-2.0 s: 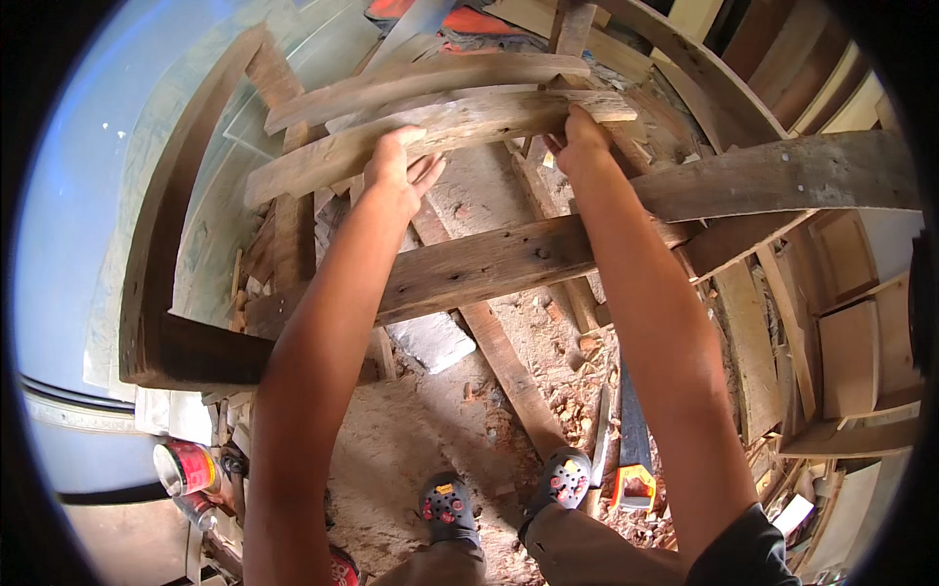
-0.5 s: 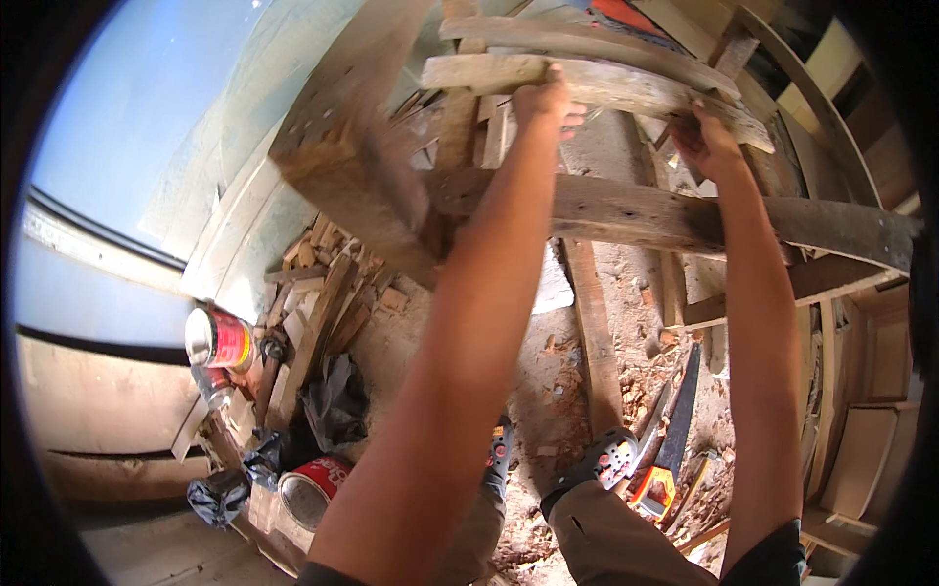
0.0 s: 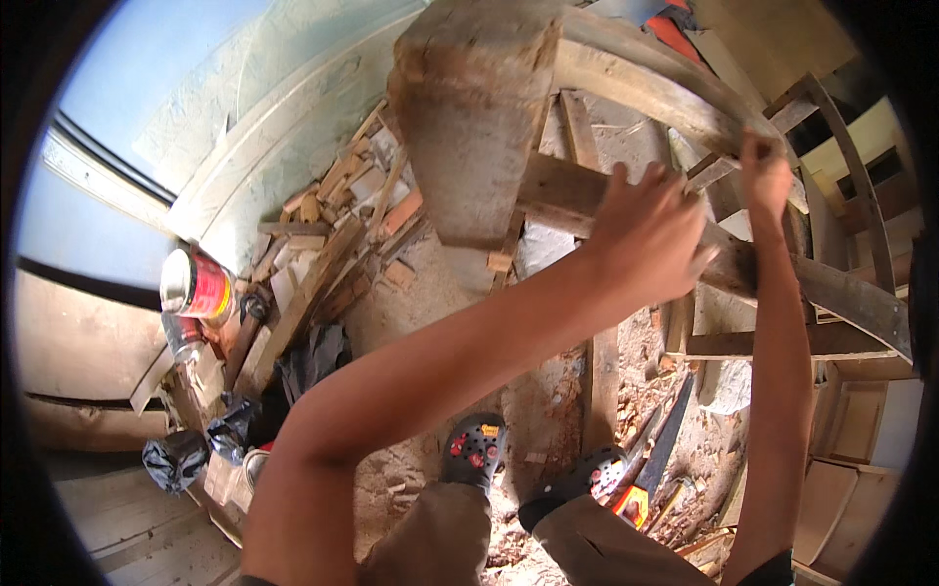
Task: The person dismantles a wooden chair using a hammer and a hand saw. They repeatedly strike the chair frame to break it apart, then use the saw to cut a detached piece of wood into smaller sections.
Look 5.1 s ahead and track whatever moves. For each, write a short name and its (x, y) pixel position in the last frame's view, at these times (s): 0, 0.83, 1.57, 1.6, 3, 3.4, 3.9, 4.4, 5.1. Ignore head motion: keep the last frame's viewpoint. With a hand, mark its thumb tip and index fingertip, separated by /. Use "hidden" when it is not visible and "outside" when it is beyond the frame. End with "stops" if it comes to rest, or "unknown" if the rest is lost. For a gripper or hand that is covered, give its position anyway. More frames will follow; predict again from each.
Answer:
pale weathered wooden slat: (668, 100) (688, 107) (685, 109) (689, 105) (681, 109) (683, 109) (681, 113) (686, 118) (677, 116)
left hand: (706, 251)/(678, 194) (629, 255)/(622, 182) (629, 249)/(615, 173) (631, 248)/(618, 171) (637, 254)/(626, 180) (633, 256)/(620, 178) (674, 195)/(621, 134) (595, 109)/(614, 61) (606, 116)/(618, 65)
right hand: (743, 127)/(753, 141) (586, 80)/(596, 46) (634, 130)/(656, 73) (636, 124)/(658, 65) (659, 99)/(650, 68) (659, 97)/(649, 67) (710, 153)/(719, 111) (719, 153)/(717, 120) (721, 161)/(724, 118)

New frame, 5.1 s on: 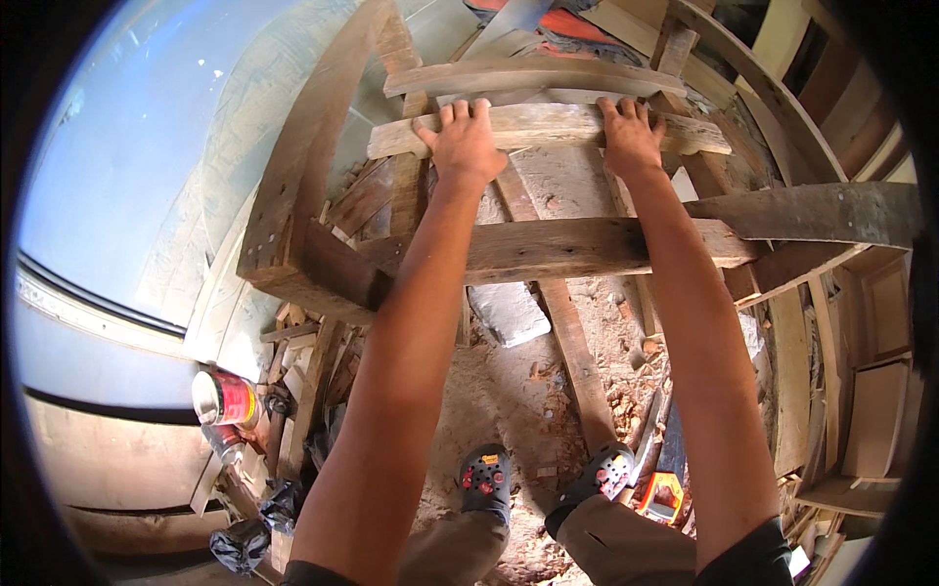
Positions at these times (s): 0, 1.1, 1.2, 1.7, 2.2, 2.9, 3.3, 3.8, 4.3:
claw hammer with wooden handle: hidden hidden hidden (698, 480) (696, 454) hidden (499, 49) (481, 75) (493, 14)
left hand: (489, 157)/(481, 106) (545, 228)/(546, 185) (558, 313)/(561, 268) (594, 580)/(623, 540) (163, 313)/(166, 264) (324, 149)/(320, 170) (334, 157)/(328, 177) (329, 148)/(325, 172) (309, 157)/(306, 176)
right hand: (618, 141)/(604, 99) (639, 219)/(650, 179) (665, 313)/(681, 281) (649, 499)/(671, 491) (682, 473)/(690, 472) outside/(589, 72) (487, 76)/(494, 133) (478, 106)/(502, 162) (480, 53)/(487, 114)

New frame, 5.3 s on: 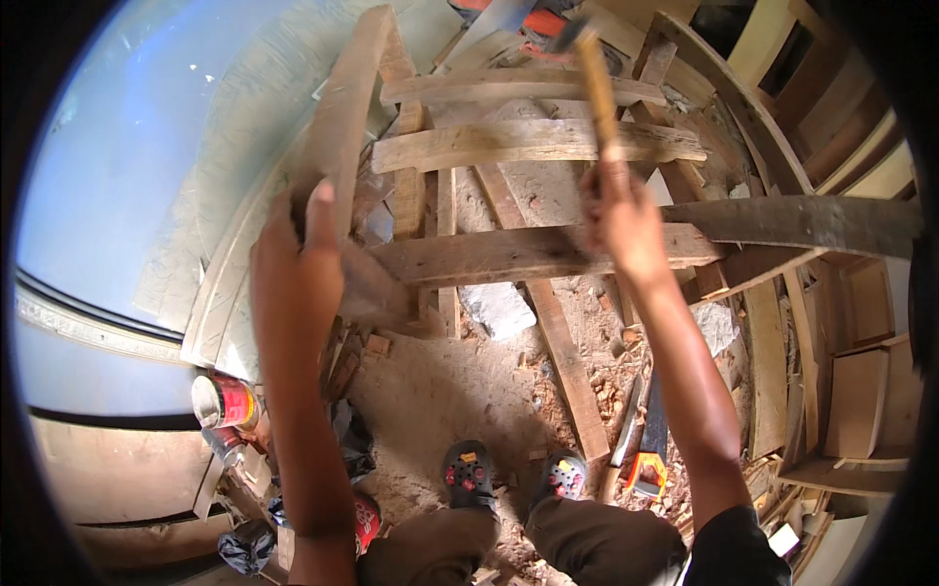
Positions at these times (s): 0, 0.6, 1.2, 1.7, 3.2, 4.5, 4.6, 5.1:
claw hammer with wooden handle: (600, 100) (706, 116) (665, 184) (675, 115) (662, 87) (670, 207) (681, 192) (570, 175)
left hand: (322, 180)/(298, 192) (382, 84)/(333, 110) (388, 107)/(342, 130) (387, 117)/(347, 142) (385, 131)/(342, 148) (365, 120)/(331, 155) (362, 117)/(327, 154) (357, 115)/(322, 145)
right hand: (615, 141)/(588, 192) (685, 138)/(667, 168) (664, 208)/(673, 224) (686, 116)/(690, 146) (664, 111)/(676, 145) (641, 238)/(634, 266) (641, 212)/(631, 233) (536, 187)/(526, 220)

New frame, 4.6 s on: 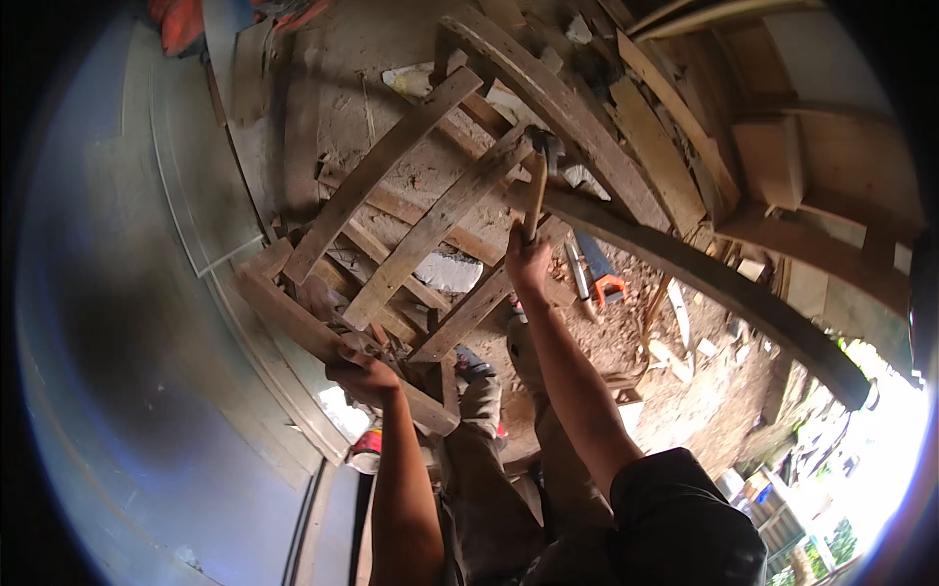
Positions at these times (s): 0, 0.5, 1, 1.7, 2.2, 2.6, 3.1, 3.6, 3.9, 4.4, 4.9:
claw hammer with wooden handle: (536, 190) (454, 238) (438, 262) (459, 302) (453, 287) (467, 226) (466, 240) (484, 269) (436, 307) (424, 306) (449, 306)
left hand: (342, 346)/(338, 363) (329, 341)/(323, 359) (325, 339)/(317, 356) (318, 343)/(310, 361) (314, 344)/(305, 363) (330, 344)/(325, 363) (342, 342)/(334, 359) (354, 341)/(338, 357) (360, 342)/(341, 358) (365, 343)/(347, 358) (370, 351)/(352, 358)
right hand: (516, 229)/(515, 239) (447, 268)/(453, 281) (445, 297)/(457, 298) (467, 332)/(477, 335) (465, 322)/(467, 320) (463, 267)/(465, 262) (470, 272)/(477, 274) (451, 288)/(453, 288) (448, 321)/(455, 320) (442, 334)/(455, 332) (467, 326)/(477, 323)

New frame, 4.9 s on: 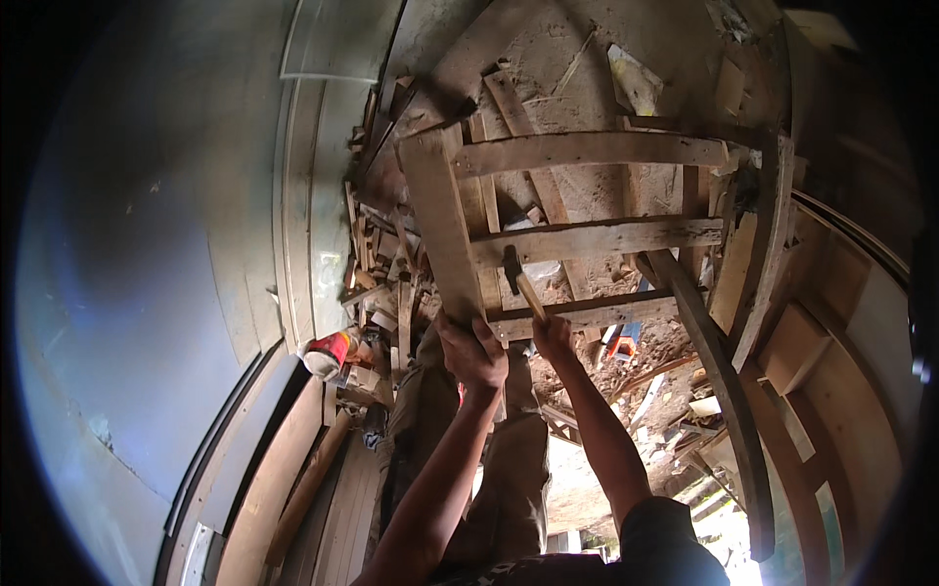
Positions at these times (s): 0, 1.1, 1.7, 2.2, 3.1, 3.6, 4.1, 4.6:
pale weathered wooden slat: (599, 239) (591, 249) (590, 247) (589, 241) (584, 240) (574, 223) (655, 244) (631, 215)
claw hammer with wooden handle: (527, 290) (553, 377) (534, 322) (530, 317) (539, 302) (586, 270) (633, 290) (627, 274)
left hand: (480, 317)/(441, 304) (439, 218)/(447, 211) (434, 218)/(447, 212) (440, 213)/(451, 209) (437, 206)/(442, 207) (452, 252)/(429, 231) (588, 231)/(578, 209) (593, 226)/(610, 187)
right hand: (534, 319)/(542, 321) (514, 350)/(516, 346) (518, 335)/(522, 340) (528, 336)/(531, 343) (526, 330)/(530, 341) (572, 312)/(573, 316) (612, 316)/(606, 322) (607, 301)/(592, 304)

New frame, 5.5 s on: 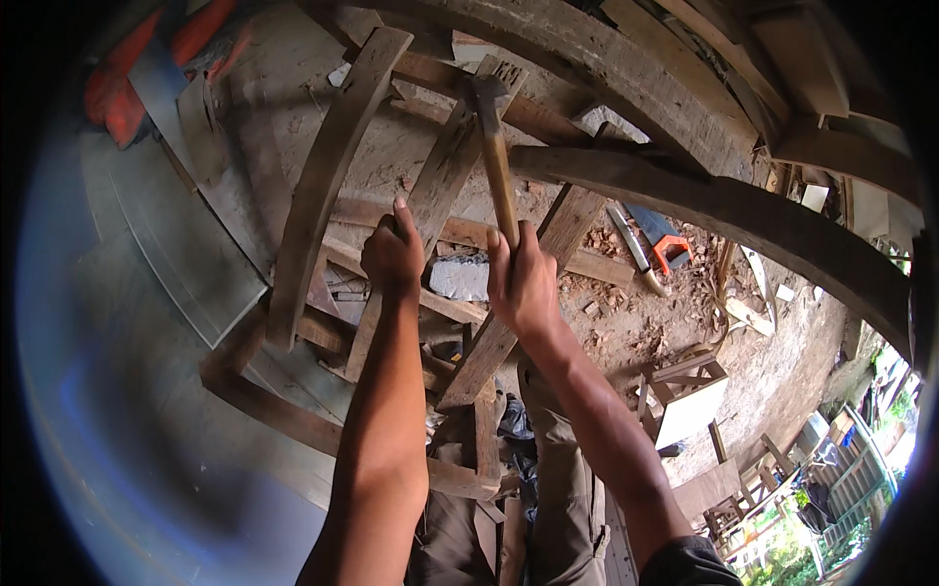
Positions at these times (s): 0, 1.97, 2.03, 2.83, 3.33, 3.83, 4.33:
pale weathered wooden slat: (431, 198) (453, 226) (450, 230) (419, 242) (409, 249) (409, 262) (409, 262)
claw hammer with wooden handle: (499, 168) (558, 177) (567, 179) (568, 244) (599, 252) (526, 174) (527, 162)
left hand: (400, 201)/(400, 224) (449, 225)/(436, 249) (449, 223)/(436, 247) (444, 199)/(428, 229) (428, 214)/(392, 213) (519, 319)/(471, 318) (523, 334)/(492, 333)
right hand: (491, 237)/(509, 240) (552, 240)/(567, 254) (554, 241)/(566, 261) (559, 293)/(569, 324) (591, 314)/(604, 322) (552, 211)/(550, 181) (547, 207)/(546, 189)

